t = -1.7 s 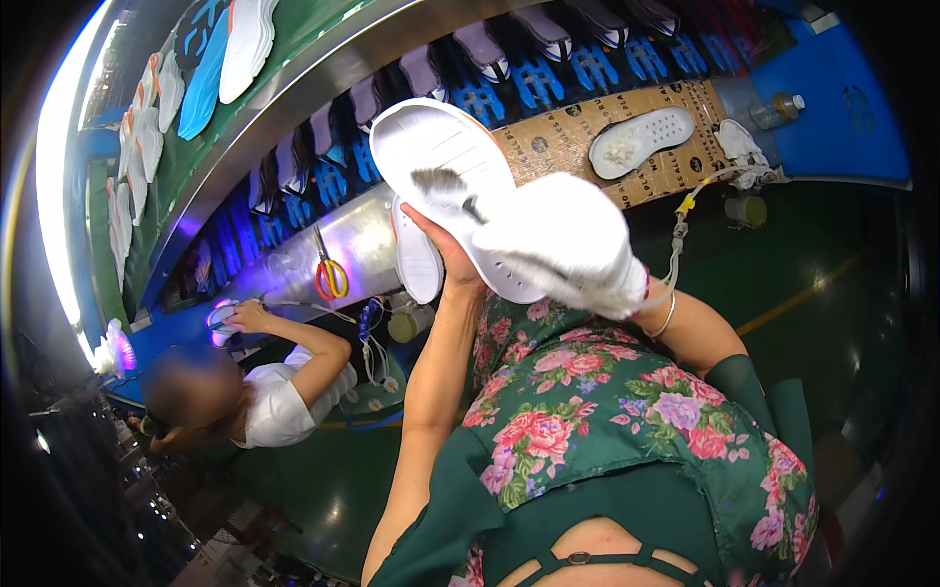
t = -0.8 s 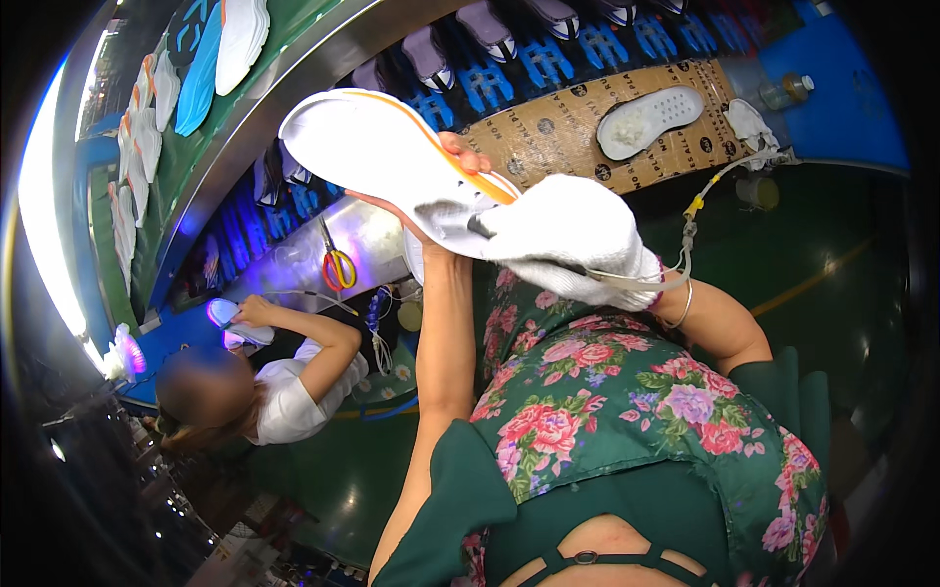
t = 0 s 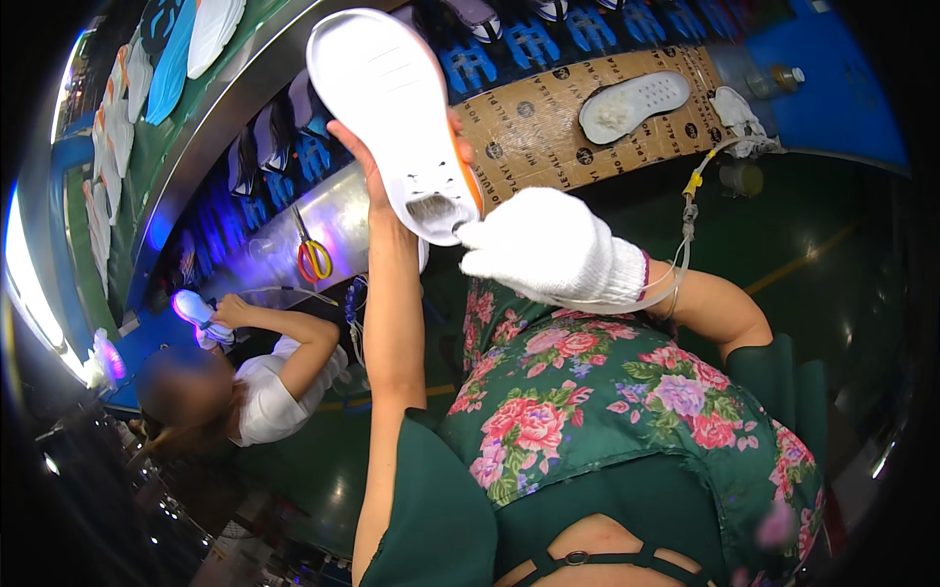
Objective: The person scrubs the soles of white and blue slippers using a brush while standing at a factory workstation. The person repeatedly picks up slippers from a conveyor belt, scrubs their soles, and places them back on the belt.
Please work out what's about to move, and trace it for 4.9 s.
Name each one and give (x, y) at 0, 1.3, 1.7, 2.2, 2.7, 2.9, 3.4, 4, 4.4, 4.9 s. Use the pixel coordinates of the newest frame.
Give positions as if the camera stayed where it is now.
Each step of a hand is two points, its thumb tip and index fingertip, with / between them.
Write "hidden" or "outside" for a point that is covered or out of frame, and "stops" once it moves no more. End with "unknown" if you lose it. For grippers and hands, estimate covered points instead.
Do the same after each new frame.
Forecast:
black-handled brush with tube: (485, 238) (506, 223) (543, 130) (529, 171) (501, 163) (471, 135) (469, 145) (482, 140) (476, 169) (510, 173)
white sole with orange trim: (397, 125) (494, 154) (481, 145) (486, 144) (433, 122) (443, 110) (459, 101) (466, 92) (452, 109) (425, 107)
left hand: (320, 137)/(425, 82) (503, 102)/(501, 118) (441, 117)/(517, 122) (415, 147)/(471, 117) (389, 161)/(459, 96) (411, 157)/(485, 97) (441, 157)/(512, 103) (440, 144)/(518, 93) (412, 140)/(511, 90) (378, 144)/(481, 83)
right hand: (485, 269)/(468, 259) (514, 248)/(500, 244) (551, 144)/(544, 119) (539, 189)/(530, 172) (522, 208)/(507, 174) (504, 189)/(484, 137) (501, 169)/(490, 128) (492, 158)/(528, 108) (509, 200)/(494, 171) (512, 210)/(505, 187)

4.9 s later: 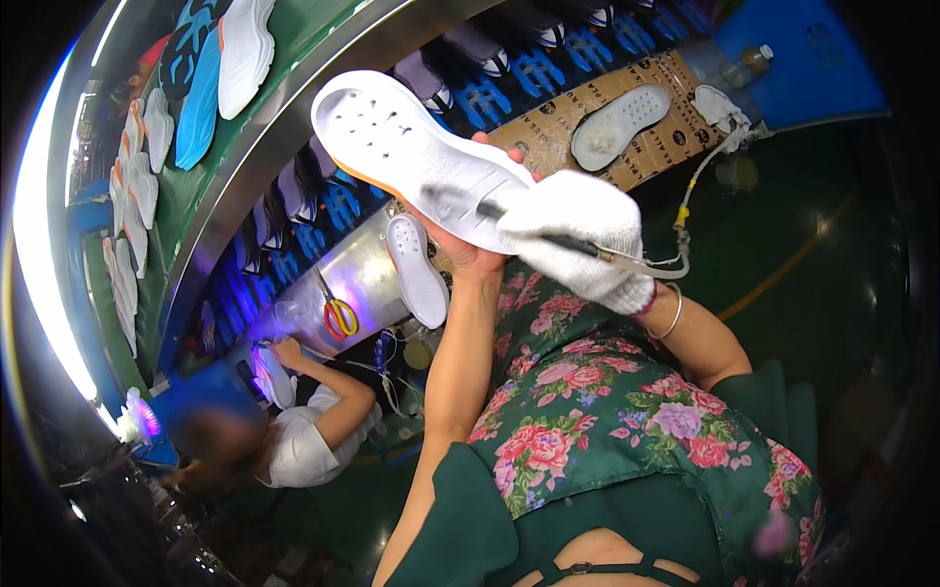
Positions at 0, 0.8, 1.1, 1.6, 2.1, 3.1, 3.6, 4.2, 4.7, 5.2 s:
black-handled brush with tube: (507, 219) (506, 266) (506, 268) (508, 302) (505, 275) (544, 160) (501, 285) (550, 278) (601, 198) (584, 202)
white sole with orange trim: (426, 164) (431, 151) (442, 147) (505, 157) (519, 160) (491, 191) (460, 157) (450, 152) (298, 13) outside
left hand: (389, 203)/(473, 134) (367, 200)/(463, 136) (354, 189)/(476, 133) (400, 154)/(501, 133) (416, 155)/(505, 143) (434, 195)/(502, 169) (385, 167)/(487, 136) (370, 175)/(472, 142) (234, 74)/outside outside
right hand: (514, 252)/(504, 232) (523, 293)/(503, 282) (521, 291)/(509, 283) (530, 318)/(517, 314) (524, 304)/(511, 296) (543, 181)/(531, 164) (523, 302)/(504, 292) (575, 281)/(570, 262) (619, 202)/(616, 186) (597, 202)/(593, 190)

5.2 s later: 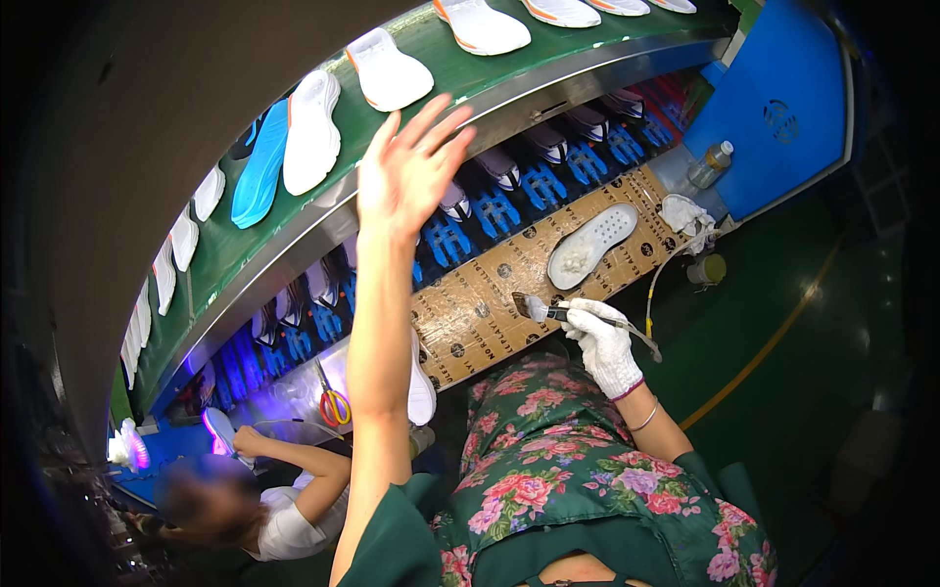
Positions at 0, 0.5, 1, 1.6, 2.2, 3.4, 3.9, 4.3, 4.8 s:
black-handled brush with tube: (566, 314) (541, 300) (475, 342) (480, 331) (471, 333) (461, 371) (470, 412) (474, 415) (474, 404)
white sole with orange trim: (311, 132) (285, 215) (457, 391) (456, 359) (459, 348) (393, 326) (394, 326) (417, 315) (474, 332)
left hand: (382, 117)/(429, 100) (239, 298)/(230, 293) (398, 328)/(405, 307) (413, 350)/(477, 314) (414, 355)/(449, 310) (353, 346)/(435, 315) (341, 340)/(415, 295) (360, 306)/(452, 292) (443, 292)/(482, 299)
right hand: (576, 314)/(573, 304) (555, 301)/(547, 289) (496, 349)/(488, 332) (491, 343)/(485, 329) (486, 350)/(471, 334) (475, 399)/(460, 393) (485, 422)/(468, 415) (491, 429)/(468, 425) (488, 424)/(473, 423)

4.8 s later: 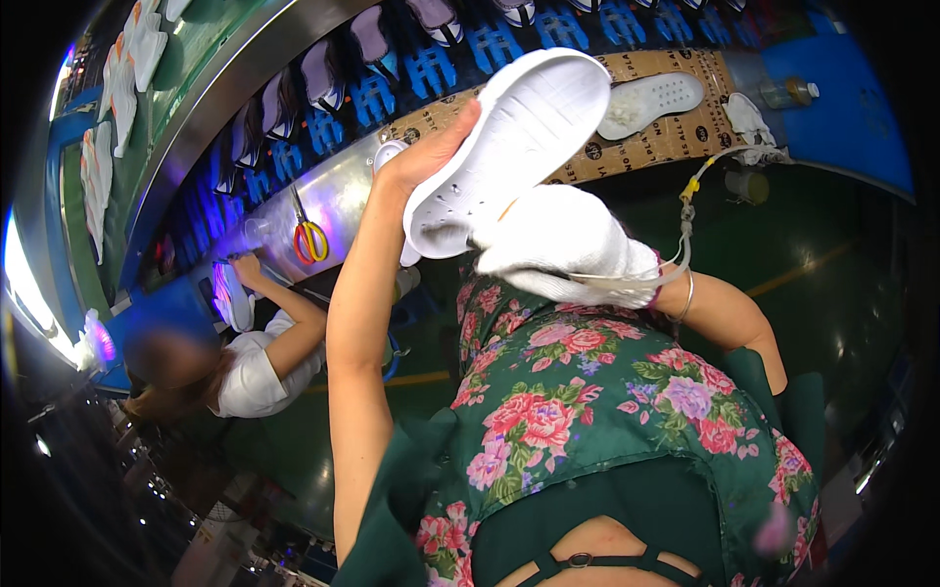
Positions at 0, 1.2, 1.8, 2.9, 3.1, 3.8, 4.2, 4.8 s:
black-handled brush with tube: (492, 247) (554, 139) (533, 181) (487, 126) (508, 114) (500, 148) (495, 188) (522, 188)
white sole with orange trim: (507, 150) (497, 161) (470, 144) (470, 98) (467, 103) (438, 94) (435, 88) (448, 80)
left hand: (467, 97)/(510, 119) (479, 144)/(518, 130) (423, 194)/(481, 116) (446, 148)/(506, 98) (444, 142)/(503, 94) (396, 133)/(481, 76) (380, 131)/(485, 71) (379, 126)/(507, 86)
right hand: (505, 277)/(488, 273) (559, 154)/(554, 138) (548, 214)/(543, 196) (512, 164)/(497, 132) (524, 163)/(521, 117) (517, 205)/(516, 134) (503, 220)/(492, 191) (532, 213)/(528, 202)

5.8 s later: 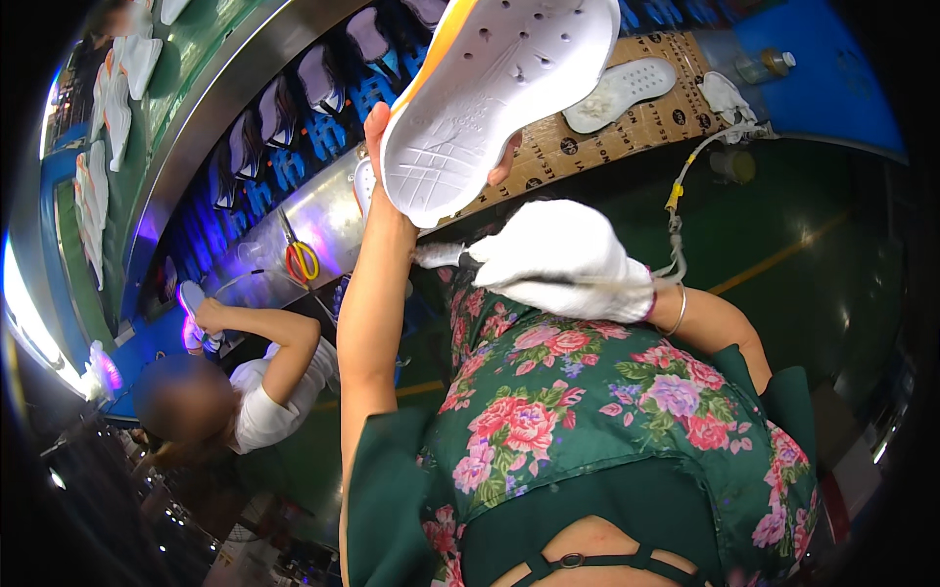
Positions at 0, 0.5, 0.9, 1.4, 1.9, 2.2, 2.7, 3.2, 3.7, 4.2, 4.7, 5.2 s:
black-handled brush with tube: (485, 263) (493, 225) (505, 218) (537, 152) (622, 120) (625, 147) (588, 166) (570, 166) (571, 168) (567, 170) (550, 171) (528, 123)
white sole with orange trim: (492, 100) (471, 92) (472, 95) (481, 133) (426, 124) (393, 58) outside hidden hidden hidden hidden hidden
blue sole: outside outside outside outside outside outside outside outside outside outside (236, 4) (356, 121)
left hand: (353, 110)/(491, 80) (358, 109)/(488, 81) (389, 110)/(494, 96) (405, 144)/(469, 116) (368, 153)/(442, 127) (262, 160)/(399, 54) outside outside outside outside (243, 52)/(210, 34) (361, 136)/(351, 114)
right hand: (505, 282)/(491, 273) (507, 246)/(496, 230) (517, 238)/(508, 217) (533, 177)/(514, 160) (656, 130)/(658, 106) (642, 153)/(641, 141) (602, 171)/(598, 157) (578, 167)/(574, 155) (578, 168)/(574, 156) (575, 172)/(571, 161) (560, 172)/(556, 159) (561, 129)/(547, 103)

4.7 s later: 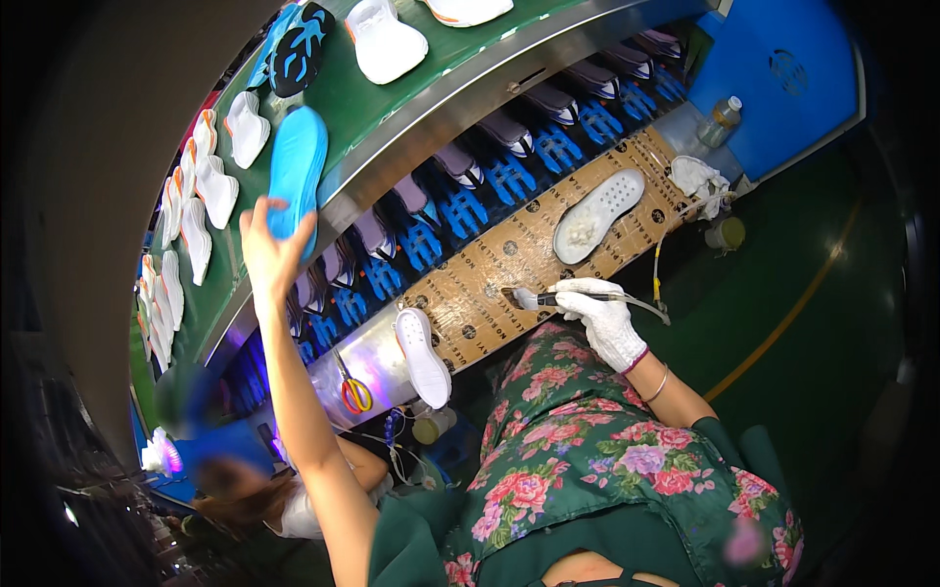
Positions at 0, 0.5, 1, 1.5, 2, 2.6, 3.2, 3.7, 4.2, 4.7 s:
black-handled brush with tube: (555, 299) (517, 273) (482, 307) (461, 288) (458, 341) (459, 341) (459, 354) (471, 389) (459, 385) (470, 349)
blue sole: (295, 179) (400, 277) (474, 315) (493, 325) (476, 320) (435, 322) (398, 316) (404, 301) (430, 293) (404, 257)
left hand: (308, 222)/(279, 202) (405, 291)/(396, 271) (413, 344)/(479, 290) (439, 333)/(482, 282) (427, 342)/(476, 296) (388, 341)/(440, 288) (357, 338)/(428, 293) (348, 313)/(424, 273) (368, 289)/(449, 265) (337, 239)/(412, 212)
right hand: (563, 298)/(559, 288) (540, 273)/(528, 254) (495, 320)/(488, 301) (488, 325)/(461, 306) (481, 368)/(457, 365) (481, 361)/(459, 360) (479, 378)/(458, 371) (483, 407)/(461, 405) (479, 401)/(462, 402) (479, 349)/(472, 338)

